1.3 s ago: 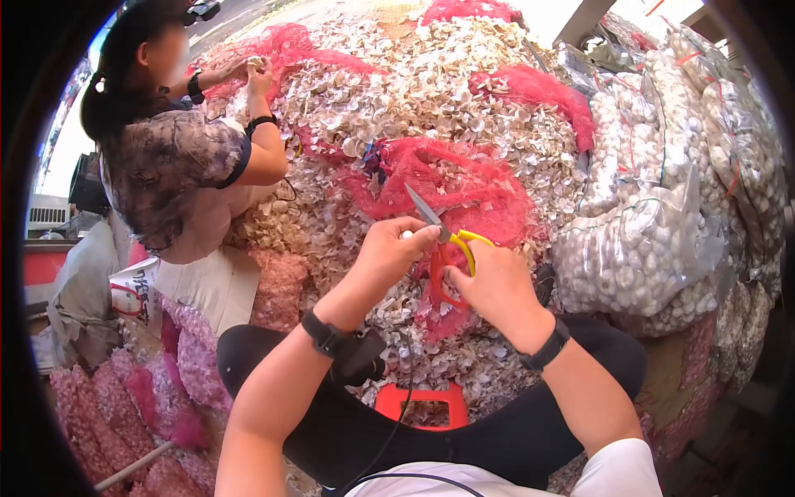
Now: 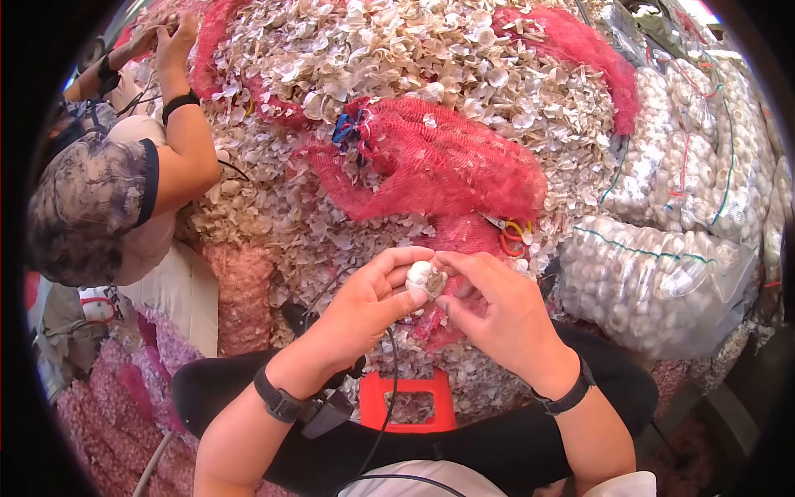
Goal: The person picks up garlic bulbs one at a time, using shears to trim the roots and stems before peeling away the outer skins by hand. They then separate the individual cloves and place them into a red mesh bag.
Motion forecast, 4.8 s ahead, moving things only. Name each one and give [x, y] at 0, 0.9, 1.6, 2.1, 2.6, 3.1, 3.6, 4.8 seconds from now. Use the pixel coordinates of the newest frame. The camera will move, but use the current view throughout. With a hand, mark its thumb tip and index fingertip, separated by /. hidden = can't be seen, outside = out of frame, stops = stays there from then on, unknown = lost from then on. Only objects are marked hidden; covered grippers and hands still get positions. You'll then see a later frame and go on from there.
white garlic bulb: [425, 280] [429, 291] [431, 313] [435, 330] [430, 344] [433, 339] [445, 338] [439, 346]
left hand: [427, 291]/[431, 256] [435, 313]/[429, 268] [434, 341]/[436, 287] [435, 353]/[442, 302] [435, 366]/[429, 318] [443, 367]/[431, 320] [433, 369]/[428, 317] [404, 338]/[406, 325]
right hand: [448, 303]/[443, 256] [453, 310]/[460, 299] [455, 325]/[462, 308] [462, 342]/[467, 329] [459, 360]/[468, 346] [459, 358]/[468, 351] [457, 362]/[463, 320] [457, 368]/[464, 319]

